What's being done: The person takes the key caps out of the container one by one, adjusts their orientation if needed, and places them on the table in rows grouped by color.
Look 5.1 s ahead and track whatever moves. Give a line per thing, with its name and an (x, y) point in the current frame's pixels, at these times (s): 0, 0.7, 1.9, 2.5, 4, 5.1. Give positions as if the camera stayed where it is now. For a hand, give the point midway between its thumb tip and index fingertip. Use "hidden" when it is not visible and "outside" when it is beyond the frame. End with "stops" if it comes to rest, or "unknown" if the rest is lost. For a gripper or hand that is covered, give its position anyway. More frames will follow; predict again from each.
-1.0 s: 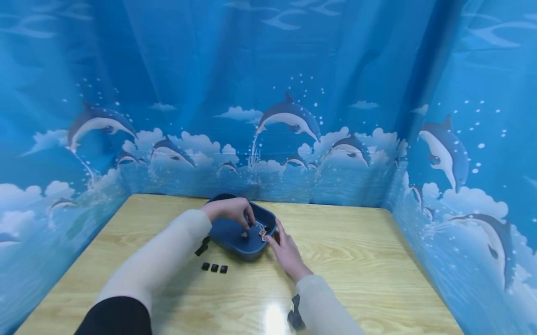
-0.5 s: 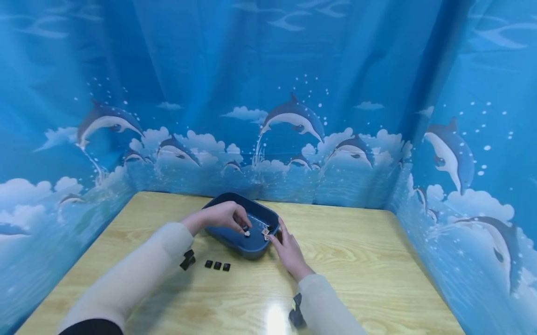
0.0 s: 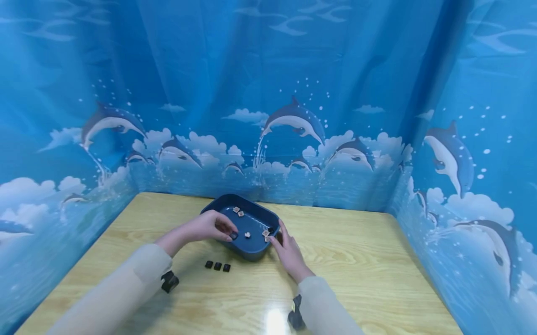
black key cap: (233, 236) (209, 252) (201, 262) stops
left hand: (232, 237) (207, 255) (199, 264) (198, 265) (233, 233) (268, 226)

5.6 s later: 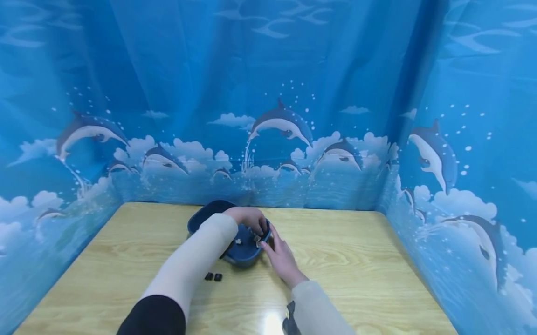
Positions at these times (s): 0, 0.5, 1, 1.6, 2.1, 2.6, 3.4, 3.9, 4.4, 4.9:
black key cap: hidden hidden hidden hidden (255, 232) (246, 225) (214, 237) (199, 252) (180, 263) (179, 271)
left hand: (264, 234) (261, 240) (260, 244) (259, 242) (255, 236) (249, 228) (219, 239) (198, 253) (179, 267) (177, 274)

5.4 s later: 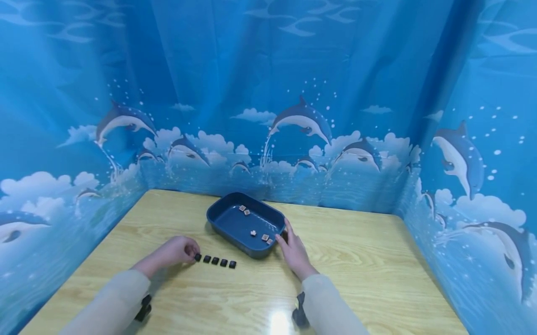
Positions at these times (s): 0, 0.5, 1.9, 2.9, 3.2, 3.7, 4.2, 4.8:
left hand: (195, 259) (201, 248) (247, 228) (257, 237) (256, 238) (260, 228) (261, 231) (254, 236)

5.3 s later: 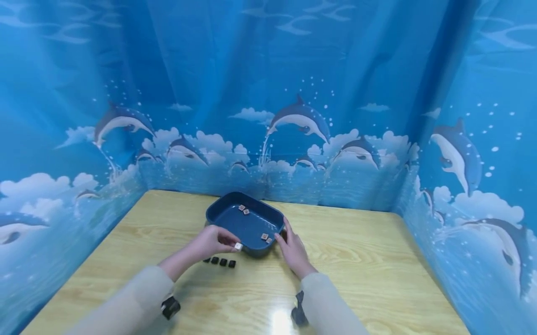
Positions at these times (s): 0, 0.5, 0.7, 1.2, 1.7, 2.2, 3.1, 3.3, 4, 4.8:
pale pink key cap: (238, 247) (231, 261) (230, 264) (229, 271) stops
left hand: (237, 248) (229, 264) (229, 268) (227, 275) (229, 276) (229, 268) (247, 246) (251, 243) (264, 235) (269, 239)

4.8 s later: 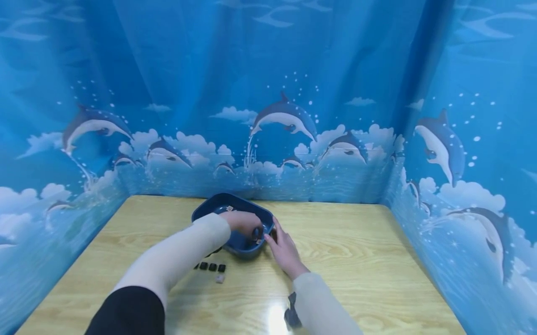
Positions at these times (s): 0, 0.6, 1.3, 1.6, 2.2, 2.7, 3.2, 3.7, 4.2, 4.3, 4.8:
pale pink key cap: (253, 236) (253, 236) (248, 234) (242, 235) (237, 243) (229, 251) (220, 261) (212, 265) (209, 271) (208, 274) (208, 277)
left hand: (258, 240) (253, 240) (248, 235) (241, 237) (237, 247) (230, 254) (223, 263) (213, 267) (207, 275) (207, 278) (207, 281)

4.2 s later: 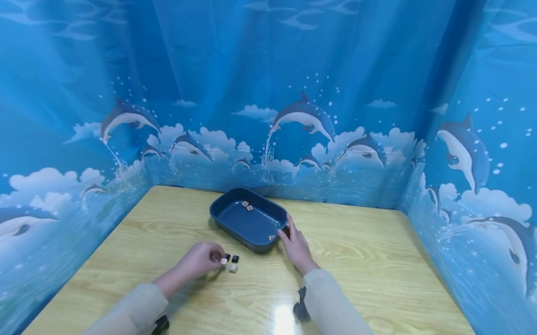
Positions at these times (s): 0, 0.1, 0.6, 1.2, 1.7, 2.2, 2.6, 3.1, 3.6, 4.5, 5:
left hand: (222, 264) (222, 267) (222, 270) (222, 270) (222, 268) (233, 246) (246, 236) (261, 230) (268, 235) stops

